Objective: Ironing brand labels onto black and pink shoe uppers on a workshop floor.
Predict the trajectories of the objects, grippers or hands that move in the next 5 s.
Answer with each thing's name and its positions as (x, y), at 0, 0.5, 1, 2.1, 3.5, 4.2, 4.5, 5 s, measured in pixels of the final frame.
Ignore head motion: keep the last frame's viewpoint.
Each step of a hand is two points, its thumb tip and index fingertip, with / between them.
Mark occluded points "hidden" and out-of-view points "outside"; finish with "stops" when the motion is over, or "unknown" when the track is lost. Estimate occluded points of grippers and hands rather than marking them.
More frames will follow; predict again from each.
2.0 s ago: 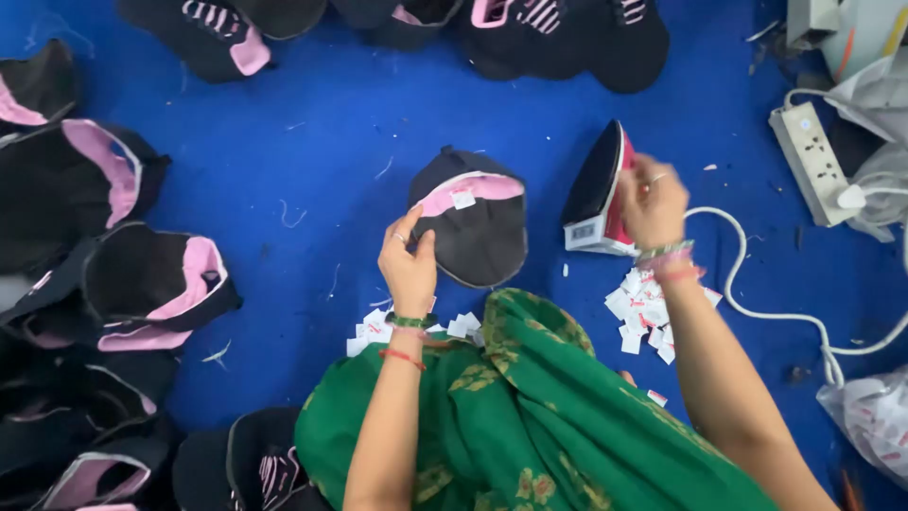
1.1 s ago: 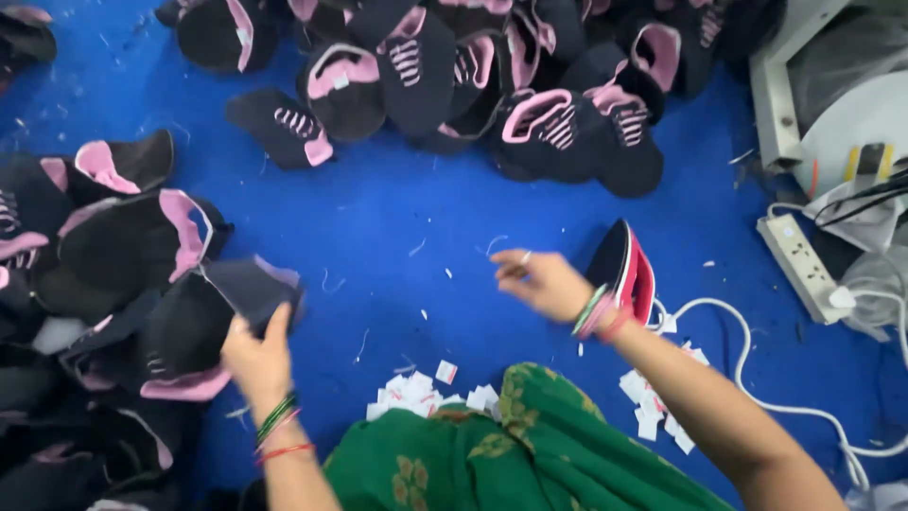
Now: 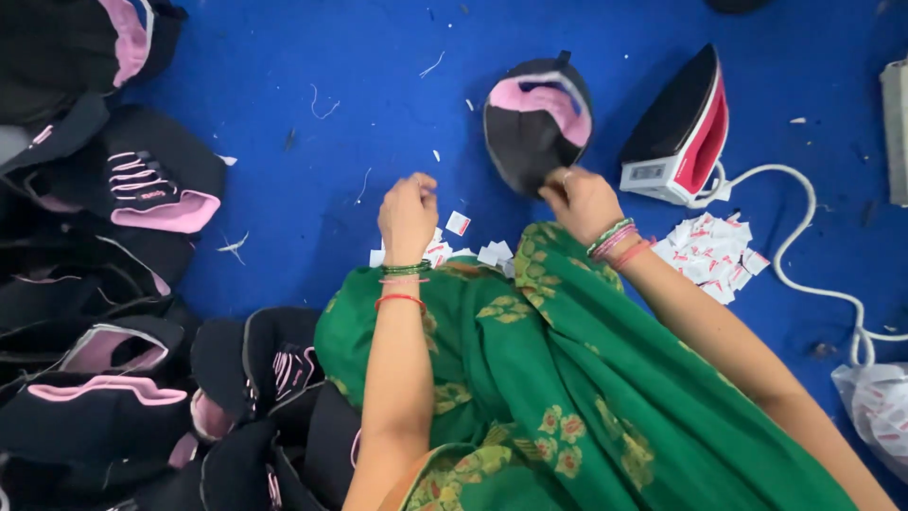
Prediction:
red and white iron: (681, 131) (681, 131) (681, 131) (681, 131) (681, 131) (673, 135) (670, 131) (608, 162)
black and pink shoe upper: (538, 125) (521, 131) (513, 157) (521, 162) (515, 141) (526, 146) stops
small white brand label: (458, 223) (449, 198) (517, 155) (539, 144) (528, 123) stops
left hand: (433, 196)/(433, 185) (449, 202)/(441, 196) (503, 161)/(505, 156) (423, 185)/(412, 161) (519, 173)/(510, 133) (525, 177)/(519, 136) (524, 176)/(517, 135) (530, 171)/(522, 129)
right hand: (543, 194)/(550, 186) (531, 175)/(529, 136) (528, 204)/(525, 150) (537, 202)/(525, 150) (539, 176)/(529, 143) (689, 161)/(711, 146) (683, 129)/(707, 101) (574, 168)/(589, 122)

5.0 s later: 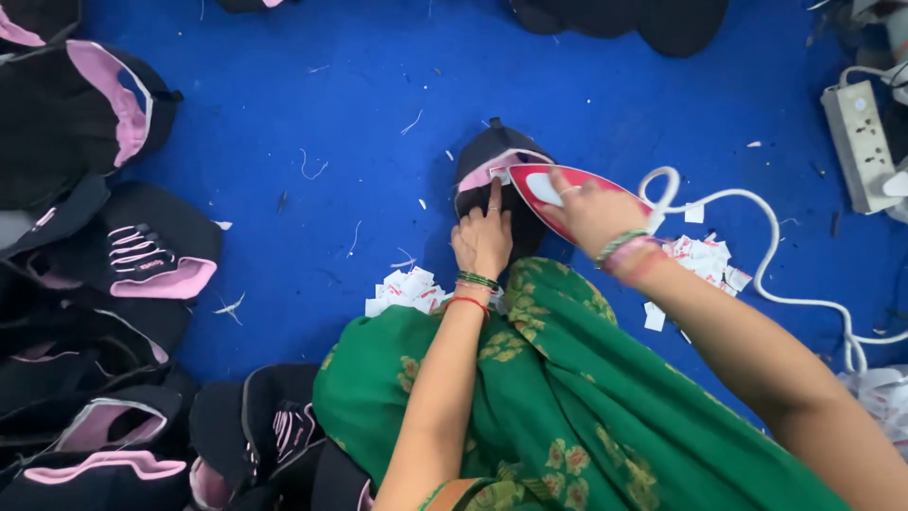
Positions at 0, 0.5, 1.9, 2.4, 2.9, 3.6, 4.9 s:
red and white iron: (575, 202) (568, 197) (534, 191) (566, 208) (545, 177) (545, 172) (638, 128)
black and pink shoe upper: (502, 187) (505, 184) (499, 174) (503, 172) (499, 175) (489, 159) (402, 147)
left hand: (508, 214)/(496, 177) (505, 209)/(494, 177) (494, 251)/(488, 215) (496, 247)/(493, 214) (491, 230)/(485, 197) (495, 186)/(482, 151) (384, 173)/(341, 141)
right hand: (545, 209)/(553, 168) (531, 204)/(540, 168) (511, 182)/(523, 157) (541, 213)/(549, 178) (512, 170)/(525, 136) (510, 168)/(527, 137) (677, 69)/(686, 67)

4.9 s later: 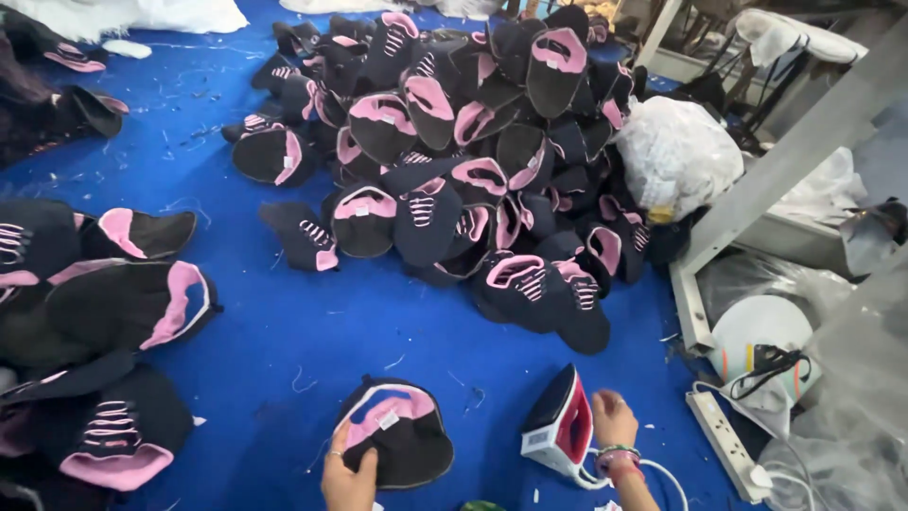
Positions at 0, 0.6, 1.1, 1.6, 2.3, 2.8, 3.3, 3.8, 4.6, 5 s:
black and pink shoe upper: (393, 431) (484, 450) hidden hidden hidden hidden hidden hidden hidden hidden
black and pink shoe upper: hidden hidden hidden (458, 432) (468, 490) (473, 478) (472, 489) (461, 482) stops
small white brand label: hidden hidden hidden hidden hidden hidden outside (461, 477) (462, 469) (460, 465)
left hand: (374, 452)/(348, 421) outside/(281, 477) outside outside outside outside outside (454, 486)/(456, 483) (460, 482)/(451, 475) (453, 495)/(454, 469)
right hand: (588, 404)/(595, 405) (502, 406)/(499, 403) (475, 391)/(465, 386) (489, 475)/(475, 452) outside outside/(519, 481) outside/(475, 495) (482, 490)/(471, 473) (478, 507)/(464, 475) (480, 498)/(464, 471)

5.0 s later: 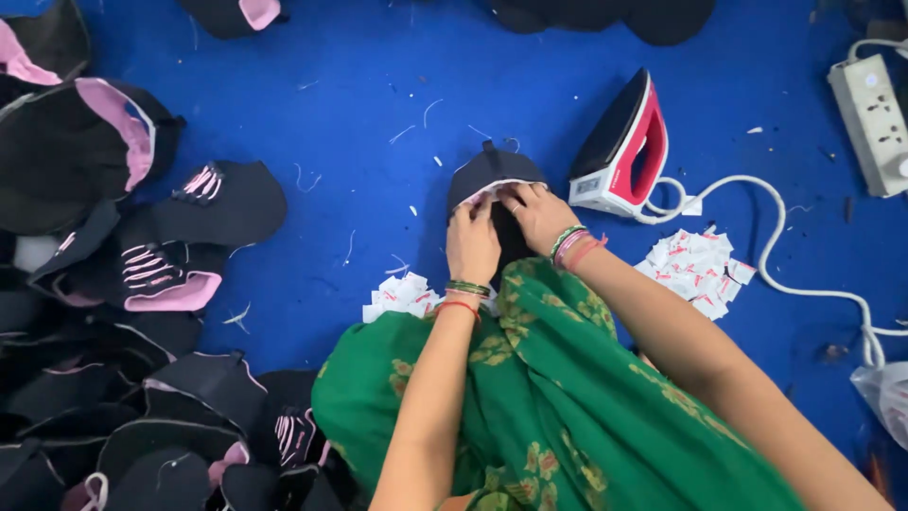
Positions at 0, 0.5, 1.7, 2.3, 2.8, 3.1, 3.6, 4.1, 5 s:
red and white iron: (621, 148) (621, 148) (638, 211) (561, 229) (562, 240) (558, 234) (582, 248) (547, 227) (536, 225)
black and pink shoe upper: (497, 203) (477, 195) (506, 220) (503, 214) (506, 213) (515, 215) (518, 212) (516, 206) (512, 206)
small white brand label: (490, 196) hidden (488, 215) (471, 218) (454, 222) stops
left hand: (488, 221)/(487, 194) (472, 227)/(464, 196) (497, 243)/(495, 209) (495, 237)/(494, 206) (492, 238)/(494, 215) (475, 271)/(479, 253) (489, 245)/(496, 227) (490, 247)/(476, 206) (486, 251)/(474, 209)
right hand: (519, 218)/(501, 192) (504, 213)/(480, 190) (636, 199)/(647, 157) (538, 226)/(530, 191) (544, 230)/(546, 192) (533, 225)/(528, 192) (563, 251)/(558, 215) (531, 225)/(527, 190) (520, 214)/(524, 179)

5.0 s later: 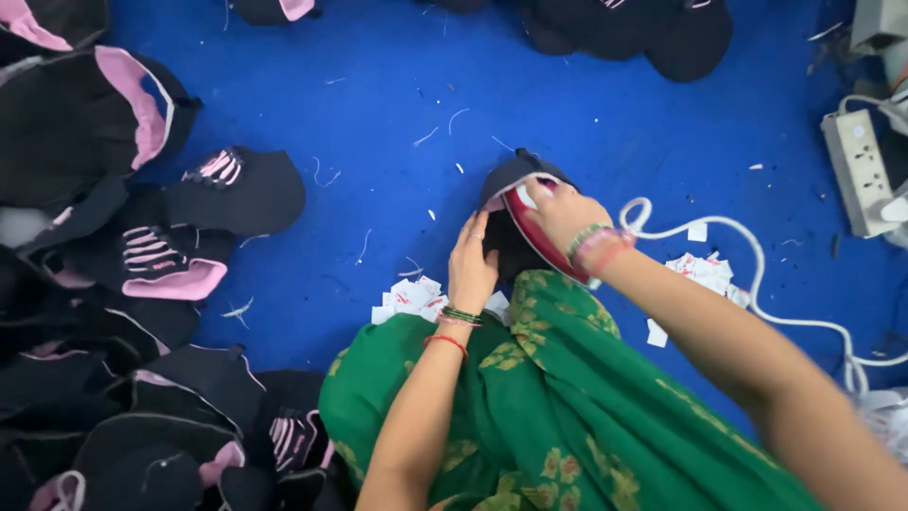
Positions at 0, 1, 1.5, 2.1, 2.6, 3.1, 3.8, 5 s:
red and white iron: (549, 227) (554, 227) (629, 264) (597, 143) (605, 159) (616, 156) stops
black and pink shoe upper: (522, 210) (523, 212) (509, 193) hidden hidden hidden hidden hidden
black and pink shoe upper: (234, 190) (234, 190) (234, 190) (234, 190) (203, 211) (490, 197) (498, 216) (505, 218)
left hand: (493, 253)/(485, 210) (499, 248)/(498, 209) (473, 224)/(472, 185) outside (264, 211)/(236, 177) (460, 220)/(409, 191) (465, 253)/(475, 223) (482, 258)/(480, 254)
right hand: (531, 217)/(535, 184) (533, 211)/(541, 180) (603, 232)/(607, 203) (638, 102)/(634, 123) (635, 146)/(647, 146) (504, 228)/(509, 195) (526, 259)/(518, 226) (505, 214)/(492, 199)

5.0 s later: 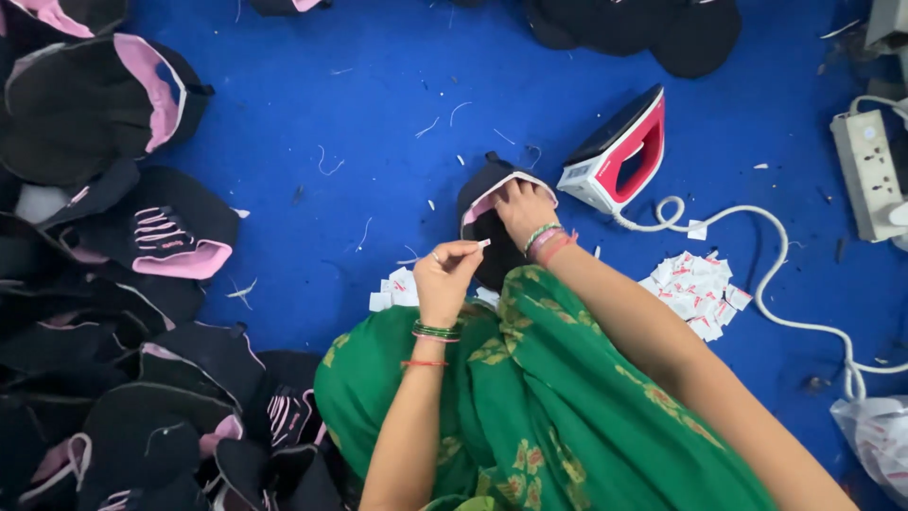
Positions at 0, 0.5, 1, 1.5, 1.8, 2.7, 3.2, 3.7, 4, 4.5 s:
red and white iron: (619, 153) (619, 153) (619, 153) (619, 153) (619, 153) (619, 153) (617, 155) (615, 206) (572, 221) (572, 226)
small white brand label: (482, 244) (475, 241) (477, 217) (495, 211) (494, 206) (484, 204) (494, 200) stops
left hand: (478, 254)/(476, 251) (476, 243)/(469, 227) (473, 222)/(472, 216) (486, 206)/(485, 202) (490, 216)/(486, 208) (492, 236)/(490, 206) stops
right hand: (505, 212)/(494, 196) (515, 251)/(500, 219) (513, 242)/(495, 220) (524, 247)/(503, 214) (519, 240)/(498, 212) (520, 227)/(496, 199) (651, 164)/(664, 160) (618, 189)/(632, 160) (538, 228)/(549, 191) (534, 226)/(549, 192)

